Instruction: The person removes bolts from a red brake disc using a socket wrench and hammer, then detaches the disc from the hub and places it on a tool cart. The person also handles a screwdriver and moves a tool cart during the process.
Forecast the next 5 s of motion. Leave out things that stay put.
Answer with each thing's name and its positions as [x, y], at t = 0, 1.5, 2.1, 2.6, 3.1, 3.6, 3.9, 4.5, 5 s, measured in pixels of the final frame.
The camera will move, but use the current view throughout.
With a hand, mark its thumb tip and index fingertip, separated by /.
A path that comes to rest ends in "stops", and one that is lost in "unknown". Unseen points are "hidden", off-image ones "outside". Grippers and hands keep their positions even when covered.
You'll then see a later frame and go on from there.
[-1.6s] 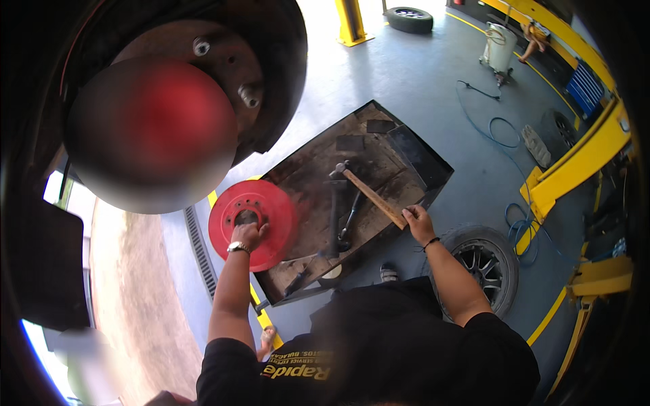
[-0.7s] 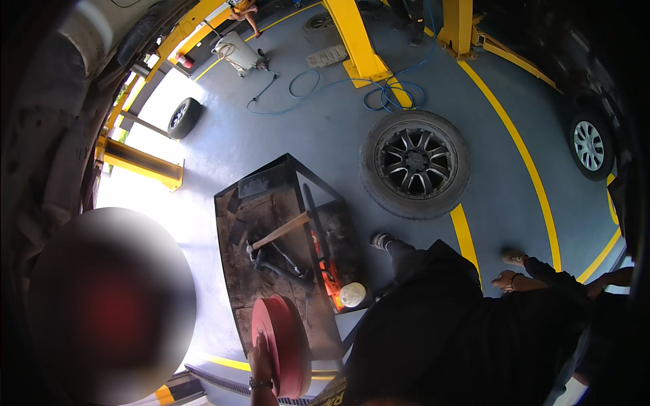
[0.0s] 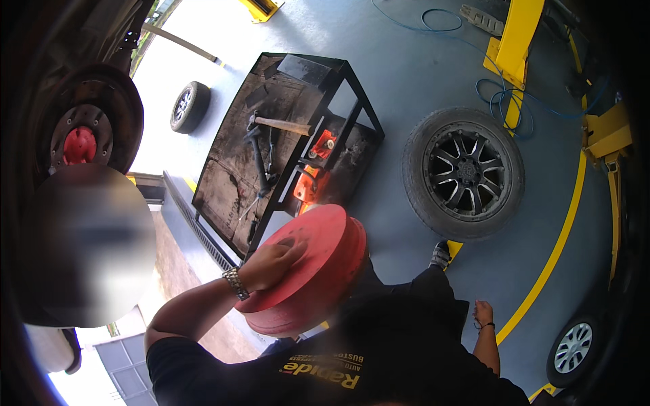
red brake drum: [303, 269] [406, 227] [403, 223] [404, 231] stops
black metal tool cart: [272, 152] [272, 152] [272, 152] [272, 152] [272, 152] [257, 164] [260, 160] [276, 145] [268, 163]
left hand: [302, 242]/[296, 262] [395, 221]/[399, 228] [410, 229]/[414, 224] [415, 239]/[414, 238] [242, 253]/[235, 255] [249, 243]/[249, 241] [249, 231]/[245, 230] [282, 256]/[267, 253] [324, 320]/[326, 322]
right hand: [476, 301]/[475, 306] [478, 382]/[476, 384] [479, 361]/[477, 363] [481, 333]/[482, 335] [305, 175]/[322, 162] [284, 164]/[298, 158] [287, 157]/[294, 154] [290, 168]/[300, 151] [258, 196]/[267, 186]

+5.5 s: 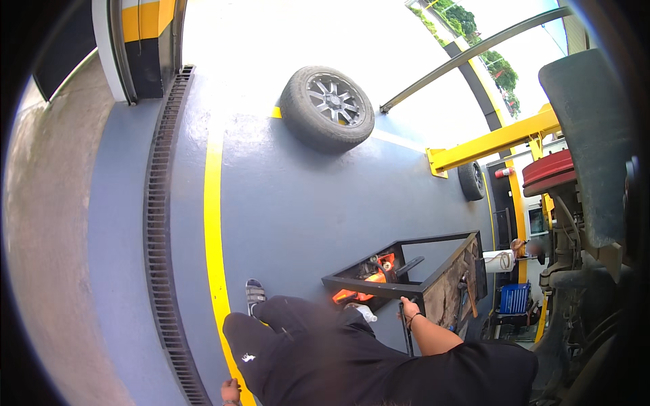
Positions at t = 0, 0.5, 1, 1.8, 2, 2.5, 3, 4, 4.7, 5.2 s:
wooden-handled hammer: [471, 294] [471, 294] [471, 294] [471, 294] [471, 294] [471, 294] [471, 294] [451, 169] [504, 96] [518, 126]
black metal tool cart: [432, 289] [417, 302] [433, 300] [411, 284] [408, 290] [411, 284] [422, 280] stops
left hand: [228, 377]/[228, 378] [103, 232]/[100, 238] [256, 99]/[252, 103] [421, 140]/[419, 145] [493, 165]/[501, 171] [580, 198]/[599, 177] [586, 196]/[599, 179] [602, 180]/[610, 197] [594, 187]/[607, 202] [553, 204]/[559, 210]
right hand: [399, 296]/[398, 306] [386, 290]/[390, 297] [396, 228]/[398, 241] [365, 236]/[369, 255] [358, 249]/[360, 265] [421, 255]/[413, 263] [466, 249]/[467, 255] [457, 179]/[452, 182] [483, 82]/[485, 90] [514, 125]/[514, 131]

